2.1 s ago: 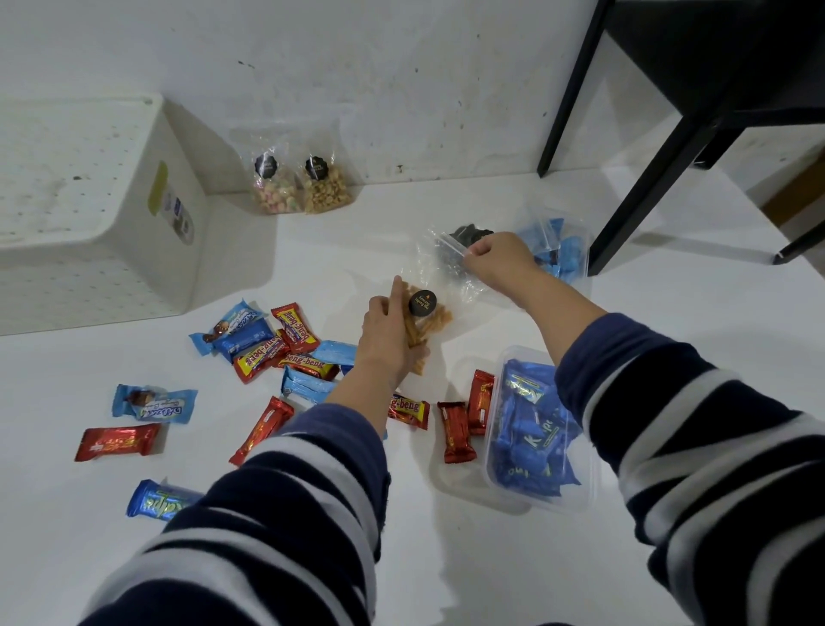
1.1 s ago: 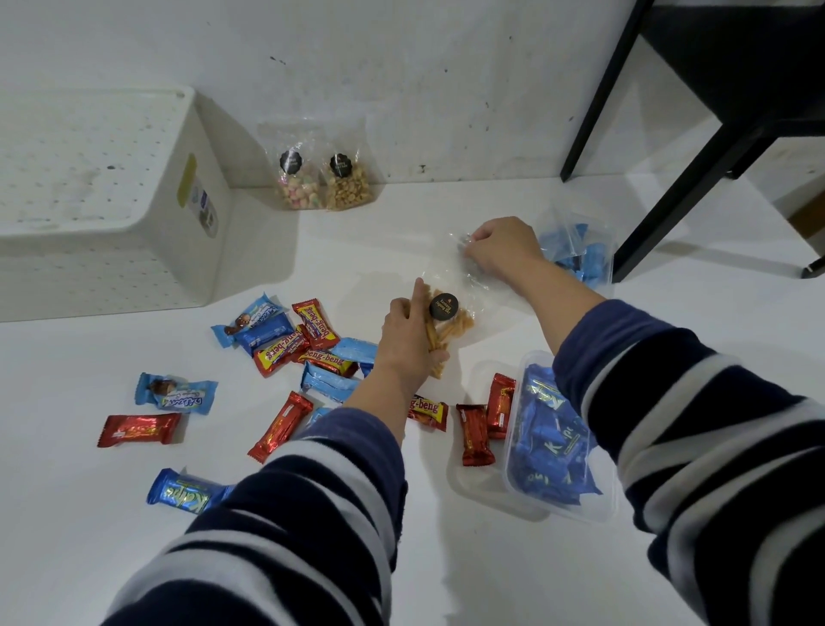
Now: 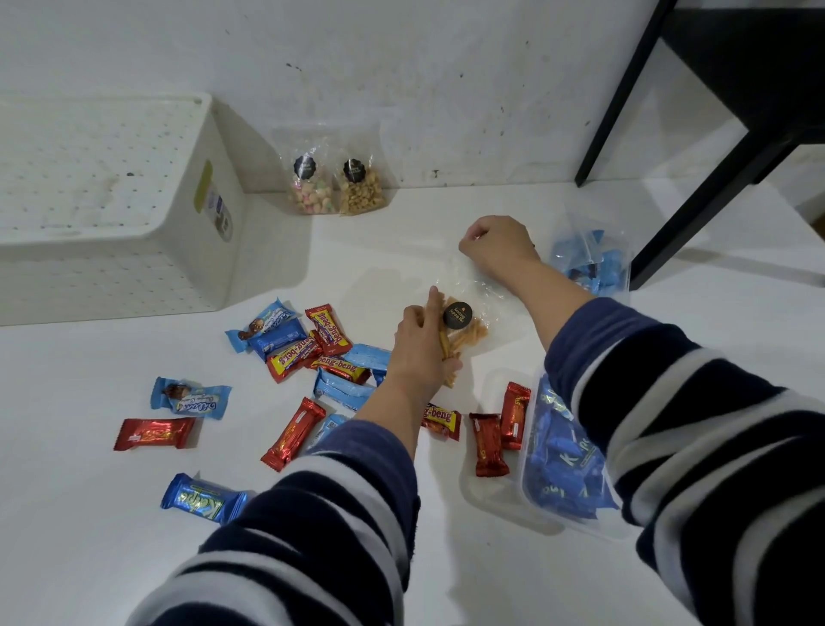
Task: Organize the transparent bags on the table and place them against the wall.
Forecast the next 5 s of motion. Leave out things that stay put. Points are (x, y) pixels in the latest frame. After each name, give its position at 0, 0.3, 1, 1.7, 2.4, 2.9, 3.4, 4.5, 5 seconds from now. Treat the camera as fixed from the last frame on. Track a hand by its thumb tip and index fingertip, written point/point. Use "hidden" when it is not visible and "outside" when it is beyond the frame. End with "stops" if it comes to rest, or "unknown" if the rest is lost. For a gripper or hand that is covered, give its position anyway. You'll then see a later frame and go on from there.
clear bag of orange snack sticks: (460, 325) (457, 326) (460, 329) (439, 322) (425, 251) (399, 185) stops
clear bag of dark cookies: (499, 250) (499, 250) (499, 250) (499, 250) (499, 250) (499, 250) (499, 252) (481, 327) (481, 327)
left hand: (456, 362)/(433, 287) (454, 361)/(429, 288) (462, 251)/(450, 267) (444, 306)/(419, 278) (420, 261)/(400, 217) (411, 191)/(399, 185) (495, 266)/(479, 209) (447, 356)/(453, 292) (481, 351)/(453, 295)
right hand: (469, 241)/(461, 243) (471, 236)/(478, 263) (489, 261)/(487, 268) (471, 250)/(465, 256) (438, 241)/(447, 199) (418, 179)/(419, 148) (493, 203)/(486, 191) (553, 309)/(545, 298) (551, 299)/(553, 301)

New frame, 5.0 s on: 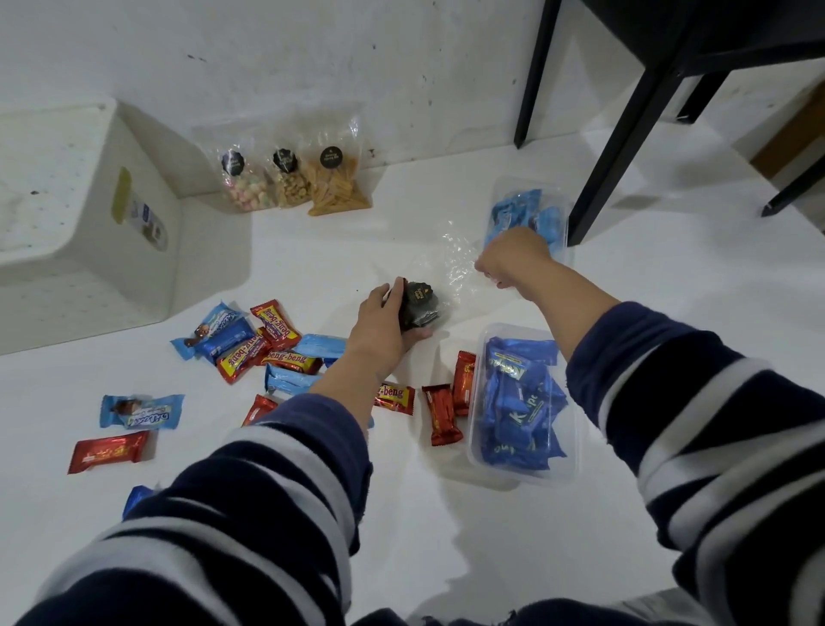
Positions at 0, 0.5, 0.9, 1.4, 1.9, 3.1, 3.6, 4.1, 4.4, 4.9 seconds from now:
clear bag of dark cookies: (421, 301) (425, 299) (426, 300) (428, 302) (428, 303) (429, 307) (431, 307) (434, 318) (432, 322) (411, 303)
left hand: (428, 325)/(396, 274) (431, 319)/(398, 274) (431, 321)/(400, 276) (433, 322)/(403, 277) (434, 324)/(403, 281) (436, 325)/(403, 283) (444, 325)/(405, 286) (434, 263)/(441, 276) (435, 270)/(443, 275) (420, 318)/(385, 264)
right hand: (489, 264)/(492, 266) (480, 257)/(482, 263) (472, 256)/(471, 259) (455, 243)/(460, 249) (456, 236)/(453, 244) (449, 230)/(443, 231) (471, 269)/(478, 272) (460, 273)/(460, 277) (466, 258)/(460, 265) (447, 238)/(465, 218)

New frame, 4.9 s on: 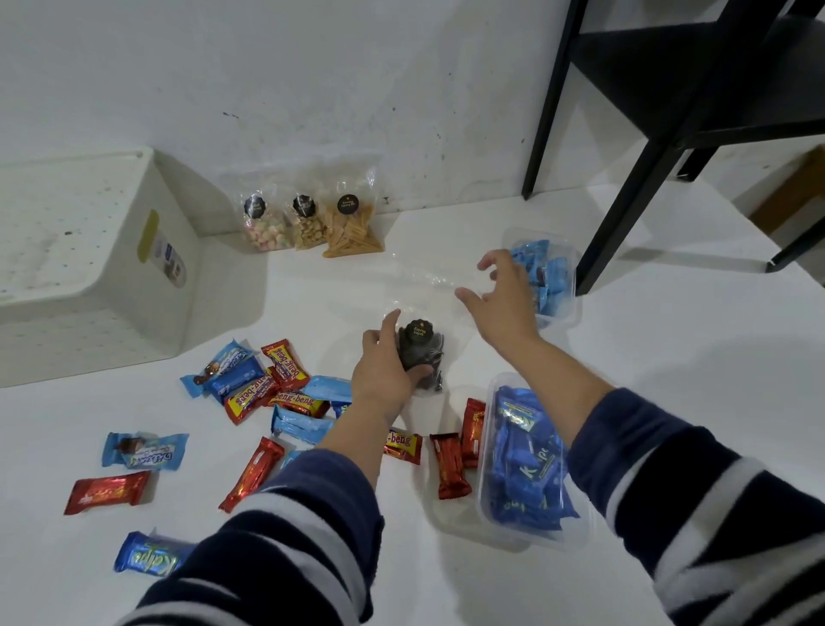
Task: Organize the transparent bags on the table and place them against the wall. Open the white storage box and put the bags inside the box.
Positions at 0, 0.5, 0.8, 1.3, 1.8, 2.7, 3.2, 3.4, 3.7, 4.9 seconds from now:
clear bag of dark cookies: (420, 347) (420, 283) (410, 213) (408, 217) stops
white perforated box lid: (52, 225) (52, 225) (52, 225) (52, 225) (52, 225) (83, 246) (98, 239) (72, 202) (8, 187) (93, 475)
left hand: (430, 363)/(397, 309) (429, 296)/(397, 250) (417, 225)/(387, 184) (393, 225)/(384, 193) (280, 240)/(282, 224) outside outside outside outside outside
right hand: (459, 287)/(476, 268) (430, 266)/(434, 236) (421, 192)/(422, 164) (420, 209)/(409, 187) (324, 203)/(318, 185) (50, 223)/(123, 192) (38, 205)/(109, 162) outside/(64, 106) outside outside/(0, 477)

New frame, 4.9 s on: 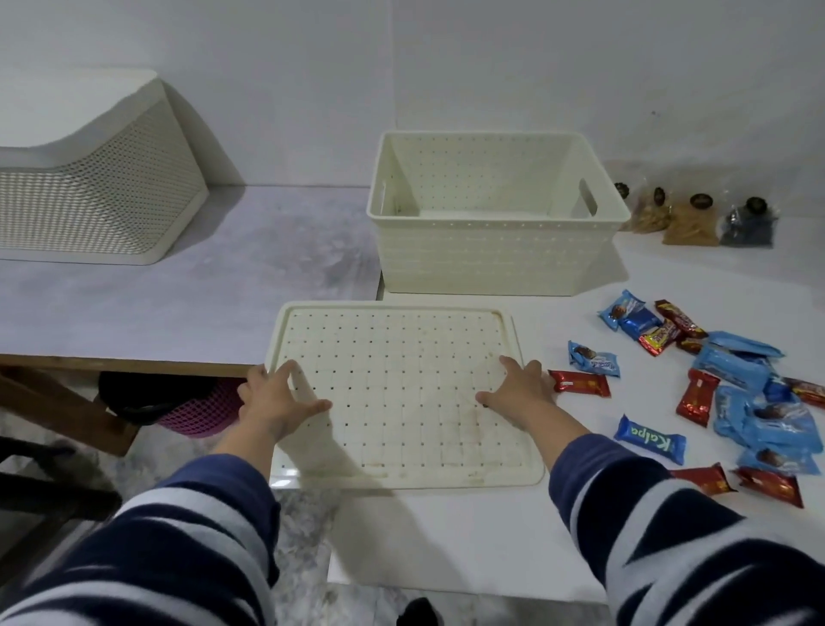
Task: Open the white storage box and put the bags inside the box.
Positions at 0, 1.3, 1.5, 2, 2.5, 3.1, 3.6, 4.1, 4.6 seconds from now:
clear bag of pastel candies: (623, 198) (623, 198) (623, 198) (623, 201) (628, 196) (652, 124) (475, 159) (428, 207) (422, 198)
clear bag of nuts: (654, 210) (654, 210) (654, 210) (649, 209) (648, 210) (691, 144) (543, 171) (469, 215) (453, 209)
white perforated box lid: (402, 391) (455, 409) stops
left hand: (331, 399)/(293, 361) (672, 284)/(660, 273) (661, 241)/(645, 228) (629, 208)/(607, 169) (615, 202)/(622, 157) (635, 131)/(645, 67) (463, 163)/(457, 100) (423, 199)/(420, 166) (419, 199)/(411, 170)
right hand: (477, 391)/(505, 353) (701, 289)/(706, 289) (696, 246)/(693, 240) (658, 203)/(669, 188) (675, 201)/(686, 170) (718, 123)/(746, 77) (562, 149)/(589, 103) (492, 197)/(496, 173) (467, 193)/(473, 175)

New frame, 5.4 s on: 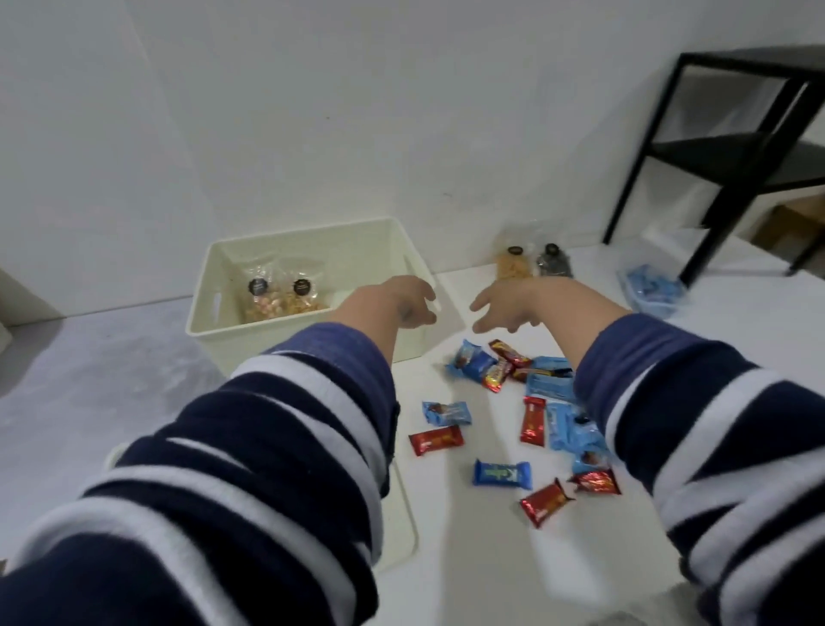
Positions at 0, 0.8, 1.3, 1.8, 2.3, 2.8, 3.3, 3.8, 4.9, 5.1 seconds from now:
clear bag of orange snack sticks: (514, 261) (514, 261) (514, 261) (519, 263) (516, 268) (471, 211) (329, 242) (329, 263) (347, 281) (347, 281)
clear bag of dark cookies: (553, 261) (553, 261) (553, 261) (550, 265) (554, 265) (523, 209) (415, 229) (369, 263) (378, 274) (378, 274)
left hand: (434, 313)/(431, 292) (564, 308)/(548, 294) (542, 260)/(535, 244) (530, 269)/(508, 246) (528, 279)/(504, 255) (493, 224)/(454, 188) (353, 258)/(299, 216) (341, 275)/(313, 255) (393, 256)/(381, 243) (448, 284)/(433, 269)
right hand: (473, 326)/(472, 302) (642, 313)/(626, 301) (594, 276)/(584, 263) (562, 267)/(559, 240) (567, 269)/(565, 239) (536, 215)/(541, 170) (429, 231)/(429, 177) (387, 251)/(378, 232) (410, 246)/(405, 234) (487, 282)/(486, 270)

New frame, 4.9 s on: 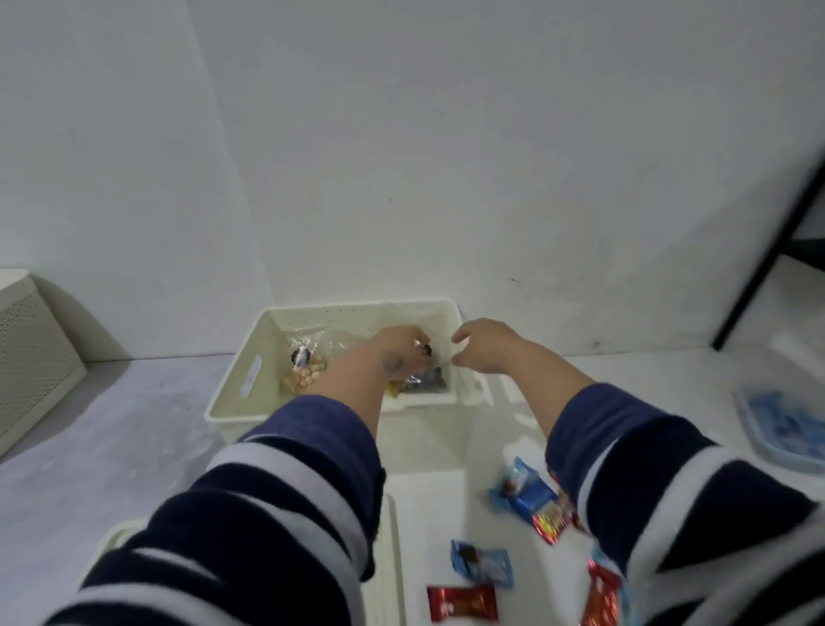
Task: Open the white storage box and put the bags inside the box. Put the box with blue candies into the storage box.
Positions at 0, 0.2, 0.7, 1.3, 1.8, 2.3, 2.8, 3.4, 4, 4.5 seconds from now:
clear tub of dark blue candies: outside outside outside outside outside outside (807, 422) (793, 404) (600, 356) (402, 332)
clear tub of light blue candies: (784, 426) (784, 426) (784, 426) (784, 426) (784, 426) (748, 437) (791, 474) (784, 448) (620, 412) (411, 377)
left hand: (435, 363)/(426, 342) (494, 417)/(481, 388) (797, 606)/(763, 552) outside/(811, 515) (810, 461)/(781, 438) (766, 398)/(749, 394) (795, 411)/(767, 398) (809, 396)/(739, 361) (623, 355)/(557, 322) (383, 324)/(356, 306)
right hand: (455, 356)/(454, 336) (547, 429)/(548, 404) outside outside outside outside outside outside (682, 353)/(657, 316) (431, 316)/(429, 294)

